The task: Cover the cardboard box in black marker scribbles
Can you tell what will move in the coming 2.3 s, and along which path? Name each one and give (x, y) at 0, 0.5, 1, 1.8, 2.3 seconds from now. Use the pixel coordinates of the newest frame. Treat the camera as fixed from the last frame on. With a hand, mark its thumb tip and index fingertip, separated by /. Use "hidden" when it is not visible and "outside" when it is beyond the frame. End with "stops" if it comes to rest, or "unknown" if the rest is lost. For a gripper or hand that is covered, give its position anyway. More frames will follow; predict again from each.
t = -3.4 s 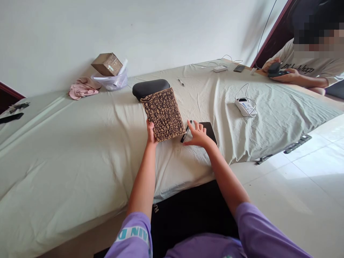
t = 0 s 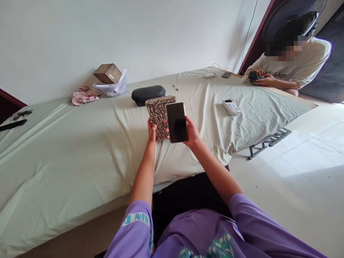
scribbled cardboard box: hidden hidden (160, 117) (162, 117) (173, 114)
black smartphone: (177, 123) (161, 125) (179, 125) (196, 132) (203, 128)
right hand: (185, 114)/(168, 117) (165, 118)/(150, 121) (186, 117)/(178, 121) (192, 127)/(196, 125) (182, 131)/(193, 110)

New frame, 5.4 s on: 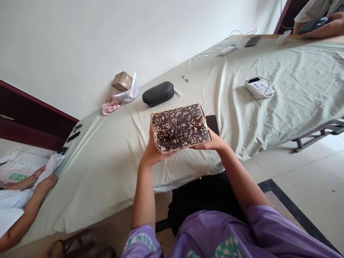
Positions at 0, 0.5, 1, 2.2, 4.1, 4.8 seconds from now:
scribbled cardboard box: hidden (176, 135) (168, 127) (167, 122) (165, 116) (160, 117)
black marker: (191, 124) (191, 124) (191, 124) (188, 109) (188, 126) (196, 127)

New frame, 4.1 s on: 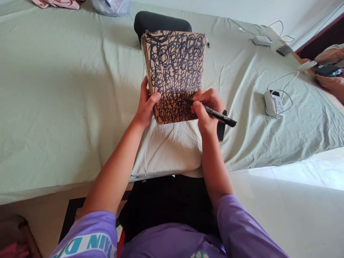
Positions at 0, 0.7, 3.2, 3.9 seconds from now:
scribbled cardboard box: (175, 77) (167, 73) (176, 78) (174, 75)
black marker: (213, 113) (212, 118) hidden (188, 120)
left hand: (158, 97)/(153, 75) (146, 85)/(152, 77) (153, 84)/(148, 72) (150, 79)/(148, 73)
right hand: (193, 97)/(189, 96) (204, 117)/(201, 115) unknown

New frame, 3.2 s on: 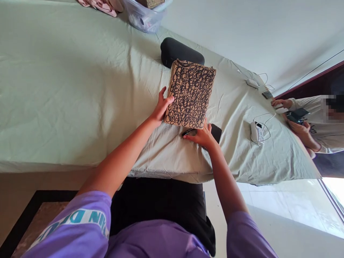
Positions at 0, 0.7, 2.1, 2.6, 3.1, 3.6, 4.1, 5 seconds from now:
scribbled cardboard box: (190, 95) (189, 92) (182, 87) (186, 90) (187, 92) (188, 93) (186, 94) (188, 103)
black marker: hidden (189, 131) (211, 125) (214, 121) (220, 126) (215, 129) (196, 135) (201, 129)
left hand: (172, 94)/(168, 84) (171, 90)/(167, 85) (166, 87)/(169, 85) (170, 91)/(167, 86) (172, 93)/(168, 87) (172, 94)/(168, 88) (172, 95)/(168, 88) (174, 105)/(169, 89)

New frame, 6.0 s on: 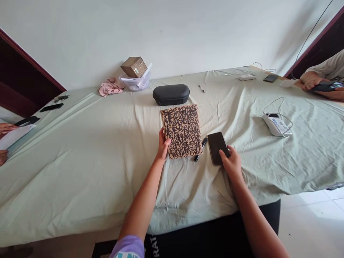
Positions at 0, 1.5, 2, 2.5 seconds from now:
scribbled cardboard box: (182, 131) hidden hidden (180, 139)
black smartphone: (218, 148) (135, 121) (162, 110) (193, 84)
right hand: (220, 150)/(224, 145) (165, 113)/(144, 115) (166, 111)/(150, 113) (198, 97)/(194, 109)

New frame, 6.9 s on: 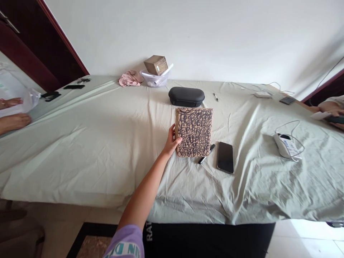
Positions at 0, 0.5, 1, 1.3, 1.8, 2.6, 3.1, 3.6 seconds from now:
scribbled cardboard box: (194, 132) (189, 124) (192, 114) (205, 89) (205, 102) (224, 81) (230, 81) (206, 94)
left hand: (181, 138)/(175, 124) (178, 137)/(174, 125) (170, 131)/(147, 101) (182, 111)/(158, 79) (189, 124)/(189, 106) (215, 108)/(196, 81) (213, 117)/(224, 103) (194, 120)/(190, 110)

